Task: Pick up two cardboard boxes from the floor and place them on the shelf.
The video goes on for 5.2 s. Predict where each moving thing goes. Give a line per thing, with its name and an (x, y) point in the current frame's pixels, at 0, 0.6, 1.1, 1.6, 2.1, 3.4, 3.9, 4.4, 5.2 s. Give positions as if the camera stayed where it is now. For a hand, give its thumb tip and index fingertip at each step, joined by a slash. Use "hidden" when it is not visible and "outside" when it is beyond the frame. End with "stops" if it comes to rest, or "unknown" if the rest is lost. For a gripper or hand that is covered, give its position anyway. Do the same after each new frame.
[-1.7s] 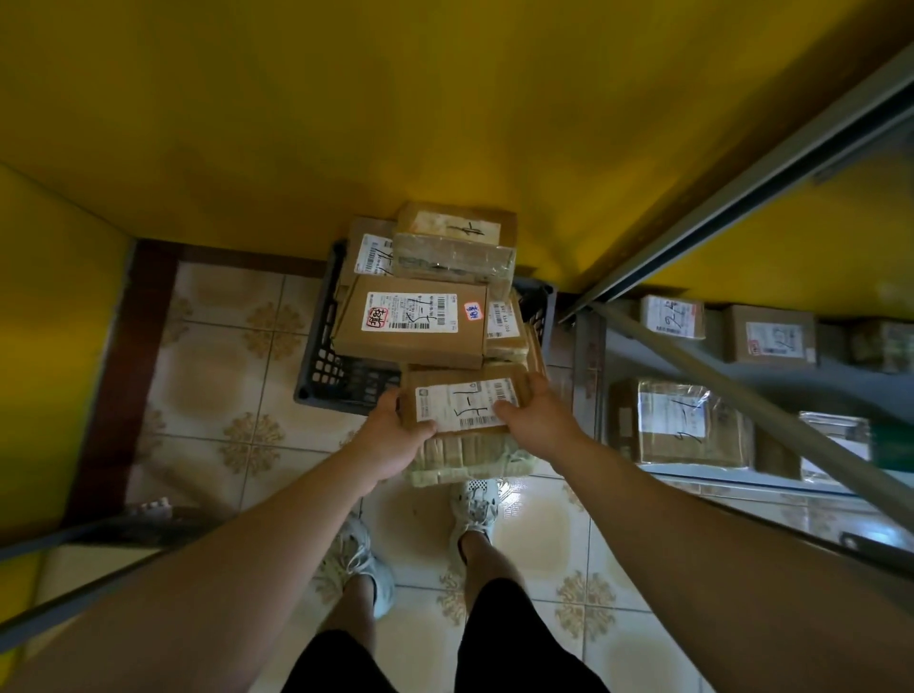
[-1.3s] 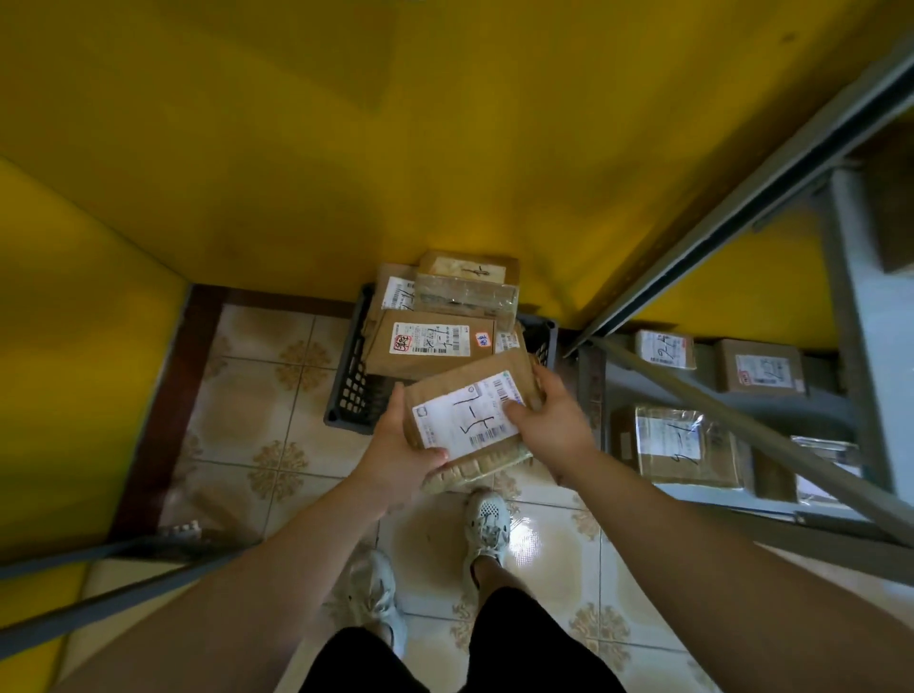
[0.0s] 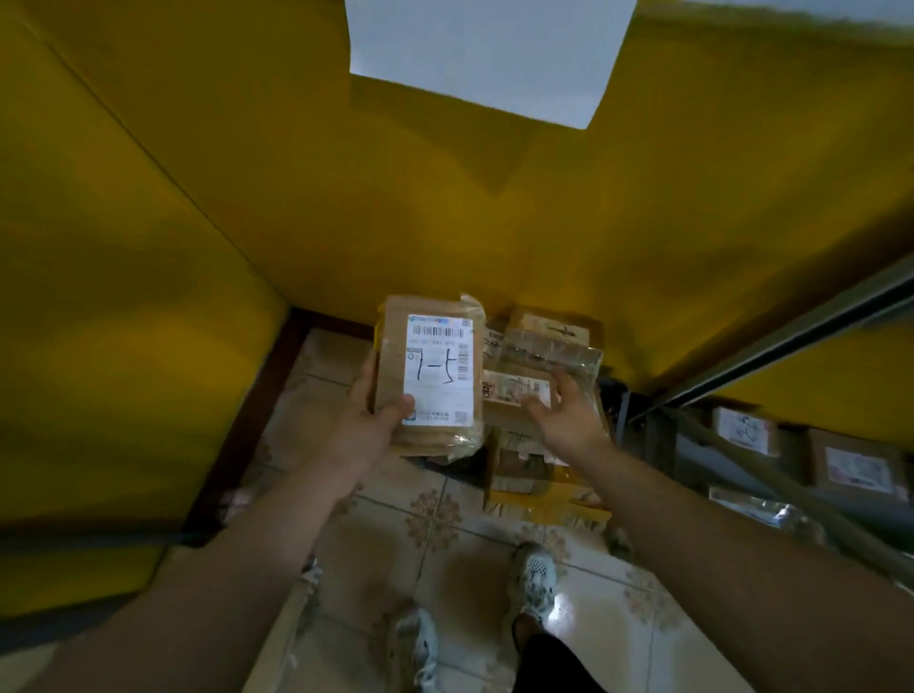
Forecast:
small taped cardboard box marked 1-5: (431, 376) (452, 387) (416, 361) (339, 368) outside hidden hidden hidden hidden
flat brown mailer box with red stamp: (520, 393) (526, 397) (527, 346) (556, 382) (696, 562) hidden hidden hidden hidden
left hand: (410, 397)/(390, 347) (428, 411)/(418, 379) (391, 387)/(370, 332) (283, 383)/(219, 307) unknown
right hand: (524, 389)/(551, 364) (544, 405)/(570, 404) (568, 336)/(594, 306) (693, 253)/(745, 215) outside unknown

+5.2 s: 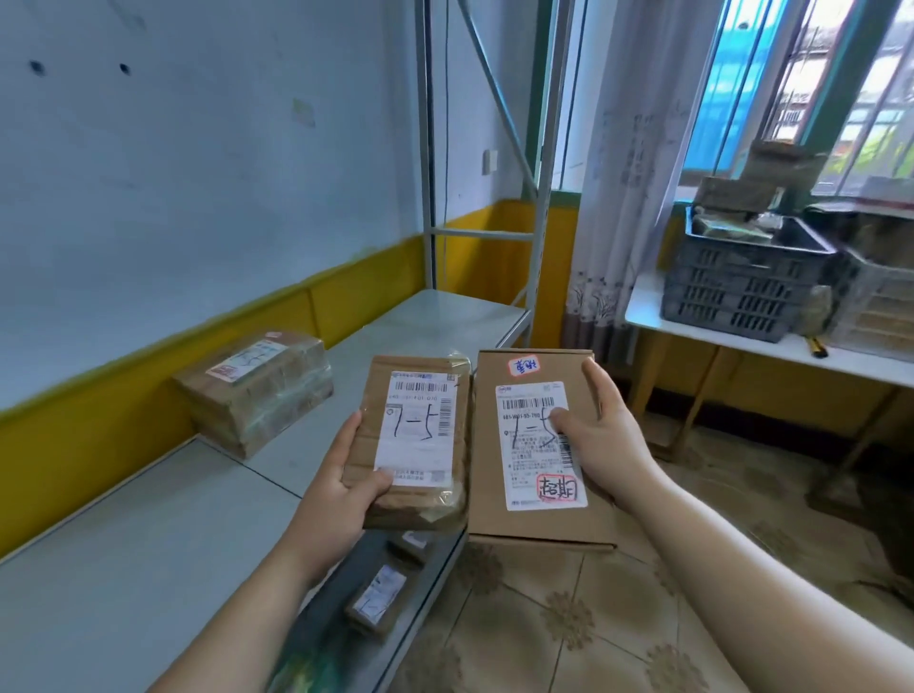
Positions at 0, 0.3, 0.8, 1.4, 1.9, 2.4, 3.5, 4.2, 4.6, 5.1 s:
small taped cardboard box marked 1-5: (413, 440) (450, 363) (409, 339) (397, 330) (377, 326) (357, 320) stops
flat brown mailer box with red stamp: (538, 446) (545, 369) (486, 330) (450, 314) (444, 315) (443, 315) (437, 293) (421, 287) (420, 287) (435, 272)
left hand: (386, 469)/(363, 411) (430, 384)/(408, 342) (398, 347)/(378, 325) (381, 332)/(364, 323) (391, 337)/(375, 317) (374, 329)/(352, 308) (419, 347)/(388, 353) (420, 347)/(389, 353) (419, 348)/(388, 354) (418, 348)/(398, 357)
right hand: (552, 409)/(588, 355) (554, 337)/(580, 298) (491, 308)/(504, 283) (450, 302)/(450, 284) (446, 319)/(441, 306) (448, 329)/(438, 318) (438, 315)/(416, 311) (419, 304)/(405, 299) (417, 305)/(404, 299) (404, 303)/(389, 297)

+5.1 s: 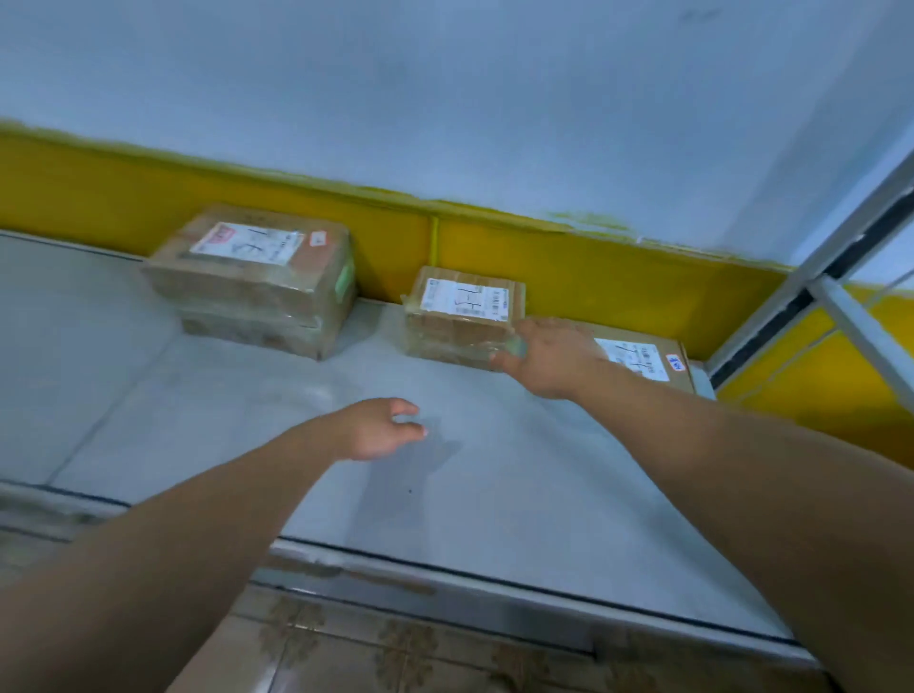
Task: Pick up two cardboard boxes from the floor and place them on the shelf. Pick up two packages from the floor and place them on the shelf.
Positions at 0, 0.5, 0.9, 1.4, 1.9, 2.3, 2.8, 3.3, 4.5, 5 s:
left hand: (423, 431)/(414, 408) outside outside outside outside outside outside outside outside outside
right hand: (488, 352)/(514, 321) outside outside outside outside outside outside outside outside outside

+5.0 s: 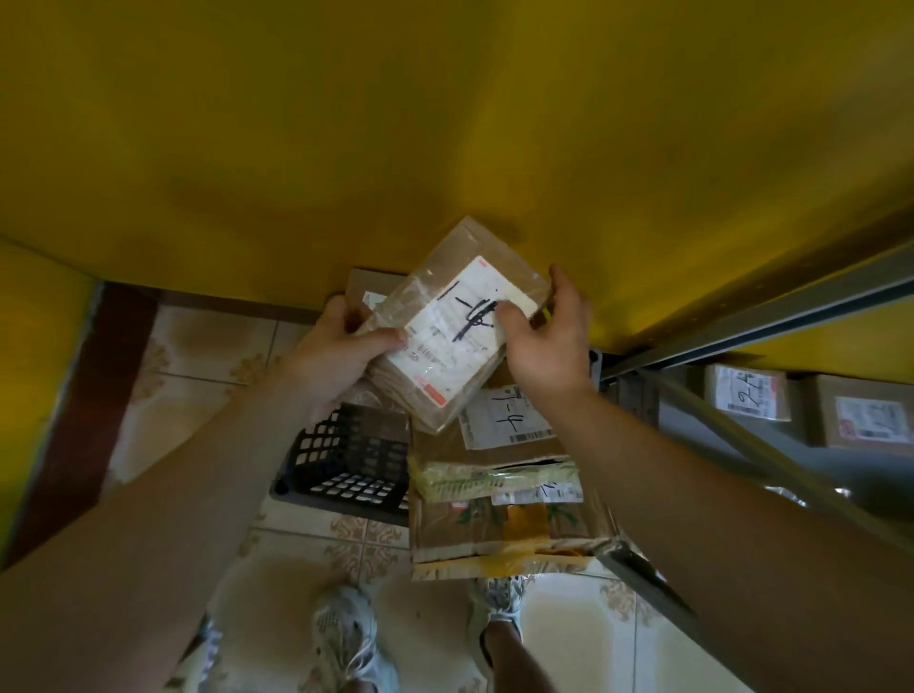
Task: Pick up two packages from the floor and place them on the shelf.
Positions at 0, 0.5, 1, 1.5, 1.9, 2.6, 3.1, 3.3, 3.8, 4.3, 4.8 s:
taped cardboard box with scribbled 1-4 label: (454, 323) (424, 353) (363, 351) (349, 395) (346, 396) (332, 389) hidden hidden hidden hidden hidden
yellow-taped 1-4 box with red-edged sticker: (493, 433) (493, 433) (493, 424) (487, 407) (486, 400) (534, 387) hidden hidden hidden hidden hidden
left hand: (404, 334)/(381, 312) (391, 389)/(373, 318) (331, 395)/(318, 336) (320, 426)/(310, 369) (323, 429)/(309, 369) (288, 433)/(265, 364) unknown
right hand: (502, 299)/(556, 265) (455, 310)/(502, 254) (497, 409)/(561, 363) (512, 390)/(575, 359) (513, 389)/(591, 364) (566, 391)/(674, 340) unknown

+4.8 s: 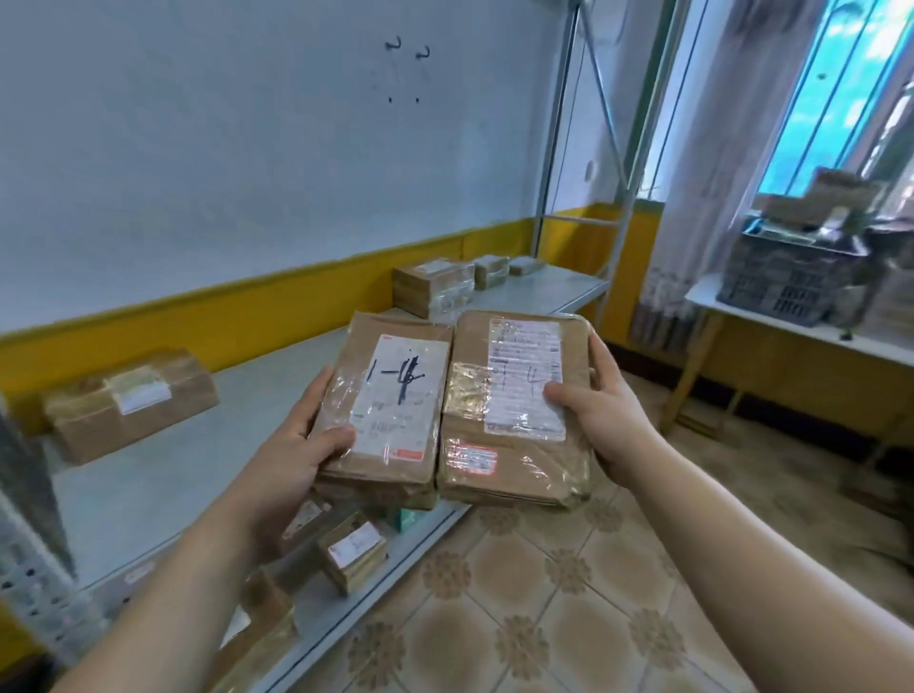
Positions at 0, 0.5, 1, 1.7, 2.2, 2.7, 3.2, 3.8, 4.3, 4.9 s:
taped cardboard box with scribbled 1-4 label: (387, 407) (470, 322) (522, 288) (478, 276) (427, 314) (332, 380) (278, 400) (259, 395) (227, 409) (222, 408)
yellow-taped 1-4 box with red-edged sticker: (517, 407) (556, 339) (585, 297) (522, 276) (451, 302) (376, 350) (338, 371) (330, 364) (321, 354) (294, 348)
left hand: (348, 425)/(333, 363) (446, 326)/(438, 288) (507, 290)/(497, 264) (470, 278)/(456, 258) (422, 324)/(407, 298) (329, 388)/(289, 376) (270, 404)/(232, 396) (294, 377)/(249, 373) (251, 399)/(218, 385) (246, 395)/(217, 386)
right hand: (545, 393)/(579, 326) (576, 320)/(604, 281) (602, 280)/(624, 255) (535, 259)/(541, 241) (463, 280)/(452, 263) (385, 324)/(374, 302) (346, 346)/(345, 330) (333, 365)/(309, 350) (333, 365)/(308, 355) (293, 374)/(270, 350)

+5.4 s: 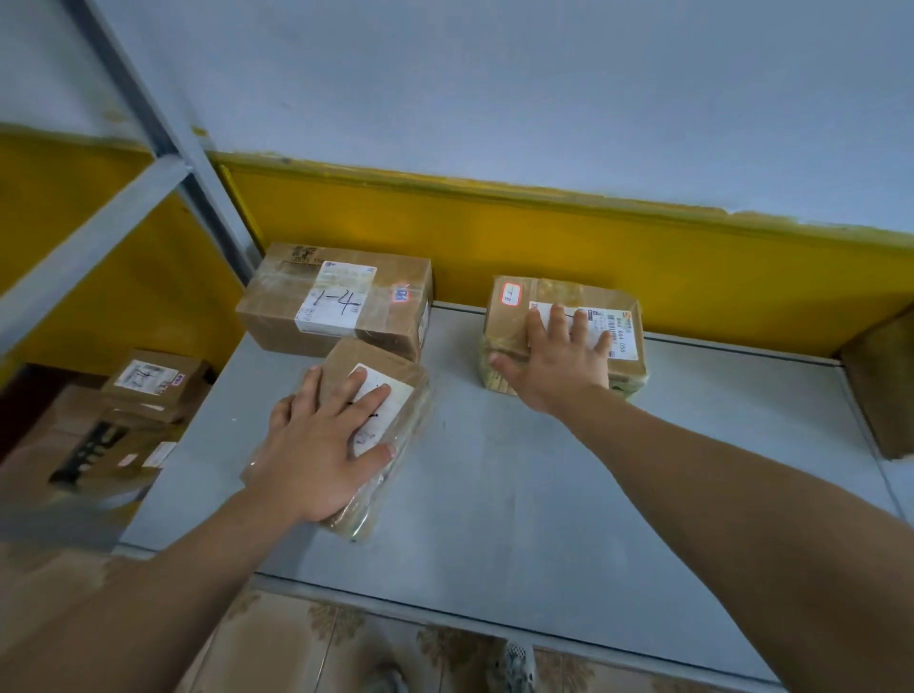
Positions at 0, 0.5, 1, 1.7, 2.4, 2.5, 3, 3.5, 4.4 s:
taped cardboard box with scribbled 1-4 label: (350, 433) (346, 424) (343, 442) (551, 500) (709, 450) (712, 443) (762, 396) (755, 344) (828, 472)
yellow-taped 1-4 box with red-edged sticker: (564, 334) (533, 314) (531, 320) stops
left hand: (390, 443)/(385, 380) (390, 442)/(383, 381) (400, 448)/(393, 381) (548, 532)/(513, 406) (530, 462)/(502, 414) (521, 473)/(491, 423) (552, 469)/(517, 411) (549, 468)/(516, 411) (312, 627)/(300, 518)
right hand: (492, 350)/(536, 306) (463, 327)/(495, 289) (497, 345)/(529, 305) (618, 473)/(645, 414) (698, 465)/(715, 412) (688, 460)/(716, 398) (712, 416)/(733, 363) (693, 363)/(718, 314) (424, 490)/(448, 385)

